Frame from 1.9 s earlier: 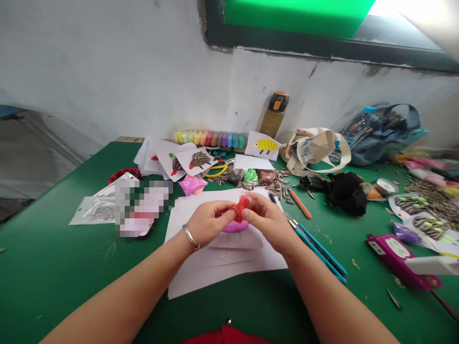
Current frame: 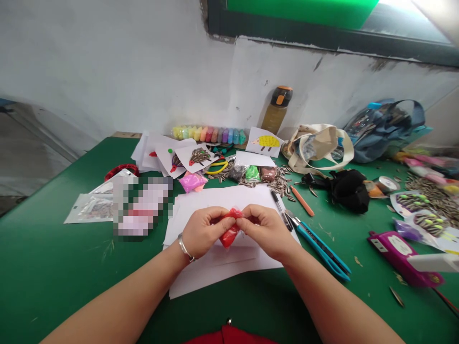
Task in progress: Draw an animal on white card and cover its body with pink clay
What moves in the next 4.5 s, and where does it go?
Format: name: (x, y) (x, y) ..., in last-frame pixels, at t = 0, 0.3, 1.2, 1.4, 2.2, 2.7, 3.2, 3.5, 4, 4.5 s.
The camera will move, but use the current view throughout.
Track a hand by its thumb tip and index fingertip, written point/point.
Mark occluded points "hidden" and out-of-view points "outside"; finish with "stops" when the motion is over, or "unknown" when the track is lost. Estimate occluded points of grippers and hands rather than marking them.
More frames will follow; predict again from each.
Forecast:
small bag of red clay: (230, 229) (230, 231) (231, 232) (230, 233) (229, 237) (229, 238) (226, 246) (226, 242) (226, 241) (227, 238)
left hand: (236, 219)/(236, 225) (236, 220)/(236, 227) (237, 218)/(238, 221) (237, 219)/(238, 222) (237, 221)/(238, 228) (240, 224)/(240, 225) (238, 226)/(241, 228) (239, 221)/(237, 224) (239, 219)/(238, 218) (237, 214)/(235, 213)
right hand: (237, 220)/(241, 226) (238, 221)/(241, 228) (241, 221)/(238, 224) (241, 222)/(239, 227) (239, 223)/(236, 221) (243, 223)/(238, 222) (245, 227)/(242, 230) (248, 219)/(245, 221) (250, 211)/(244, 210) (245, 221)/(229, 217)

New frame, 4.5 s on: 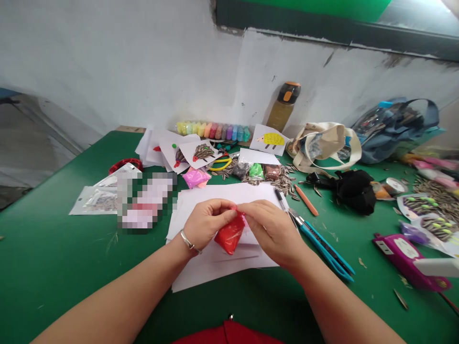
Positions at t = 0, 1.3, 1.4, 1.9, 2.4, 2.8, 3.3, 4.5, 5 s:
small bag of red clay: (230, 234) (221, 180) stops
small piece of red clay: hidden (251, 202) (247, 203) (241, 216) (241, 212) (242, 209) (241, 208) (229, 201) hidden
left hand: (241, 211)/(238, 210) (240, 189)/(241, 188) (248, 203)/(250, 204) (249, 212)/(245, 221) (247, 208)/(241, 216) (247, 206)/(241, 217) (247, 207)/(242, 217) (236, 198)/(230, 206) (235, 200)/(233, 205)
right hand: (249, 218)/(233, 213) (250, 204)/(248, 197) (247, 208)/(245, 199) (241, 221)/(240, 219) (245, 216)/(241, 217) (245, 216)/(240, 218) (247, 213)/(237, 214) (254, 208)/(245, 202) (254, 207)/(245, 203)

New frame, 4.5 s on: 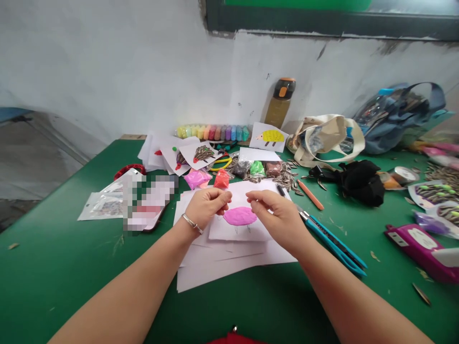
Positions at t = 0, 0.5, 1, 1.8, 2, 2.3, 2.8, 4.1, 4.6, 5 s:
small piece of red clay: (229, 198) hidden hidden hidden hidden hidden (227, 210) (228, 214) (222, 217) (222, 216)
left hand: (236, 194)/(231, 203) (236, 197)/(234, 202) (233, 204)/(234, 205) (226, 204)/(230, 201) (224, 201)/(228, 200) (227, 203)/(224, 212) (227, 208)/(219, 221) (228, 212)/(223, 219) (212, 210)/(219, 209) (216, 212)/(222, 212)
right hand: (255, 203)/(246, 198) (255, 203)/(246, 199) (253, 205)/(245, 201) (261, 201)/(253, 198) (265, 199)/(257, 197) (263, 201)/(254, 200) (260, 202)/(253, 202) (257, 205)/(250, 205) (237, 226)/(227, 219) (224, 239)/(221, 219)

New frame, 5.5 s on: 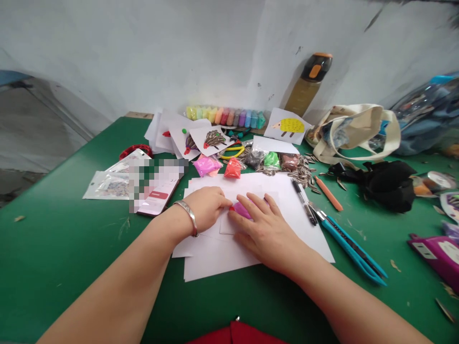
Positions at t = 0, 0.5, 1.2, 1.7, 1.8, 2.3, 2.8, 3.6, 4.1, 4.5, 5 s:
left hand: (223, 207)/(232, 211) (225, 209)/(232, 214) (225, 211)/(230, 216) (225, 206)/(228, 213) (226, 206)/(227, 215) (228, 210)/(230, 217) (225, 211)/(232, 214) (225, 213)/(232, 218) (227, 216)/(231, 222) stops
right hand: (239, 232)/(231, 214) (239, 236)/(233, 216) (238, 236)/(231, 214) (229, 233)/(228, 211) (230, 233)/(231, 216) (241, 232)/(234, 214) (235, 238)/(229, 212) (243, 233)/(238, 213) (243, 233)/(237, 215) (239, 233)/(234, 214) (239, 232)/(233, 209)

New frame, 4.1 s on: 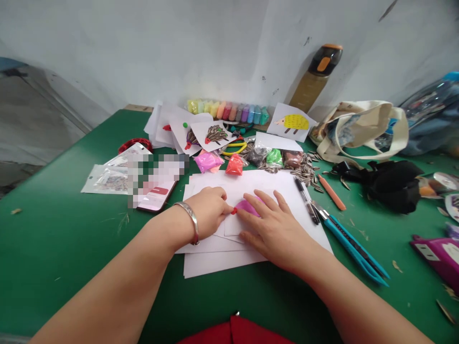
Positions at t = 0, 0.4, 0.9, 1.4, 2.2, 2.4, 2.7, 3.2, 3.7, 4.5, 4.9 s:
left hand: (228, 213)/(232, 219) (228, 214)/(228, 221) (227, 215)/(228, 221) (225, 217)/(230, 218) (227, 218)/(229, 222) (226, 214)/(225, 222) (225, 210)/(226, 217) (227, 214)/(222, 223) (228, 218)/(229, 219) (228, 219)/(226, 223) (227, 217)/(223, 224)
right hand: (244, 231)/(239, 212) (241, 230)/(235, 211) (241, 229)/(234, 206) (243, 228)/(237, 202) (244, 232)/(236, 212) (242, 232)/(235, 211) (236, 234)/(232, 216) (251, 226)/(244, 211) (242, 242)/(239, 217) (238, 238)/(235, 215) (237, 236)/(235, 217)

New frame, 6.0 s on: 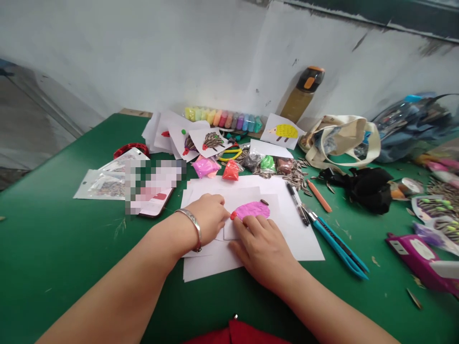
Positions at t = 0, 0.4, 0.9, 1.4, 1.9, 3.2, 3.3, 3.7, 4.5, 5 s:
dark sunflower seed: (264, 203) (264, 203) (264, 203) (264, 203) (264, 203) (251, 207) (248, 206) (242, 214) (262, 205) hidden
left hand: (224, 220)/(221, 227) (225, 219)/(222, 226) (225, 219)/(222, 225) (223, 215)/(226, 215) (227, 214)/(222, 217) (231, 221)/(230, 212) (232, 221)/(230, 213) (233, 223)/(231, 213) (235, 225)/(234, 214) (235, 227)/(236, 210)
right hand: (235, 241)/(234, 221) (235, 239)/(234, 219) (236, 240)/(235, 221) (244, 217)/(228, 214) (267, 196)/(258, 190) (255, 206)/(248, 204) (255, 206)/(249, 205) (250, 213)/(244, 216) (268, 205)/(262, 207) (244, 211)/(236, 217)

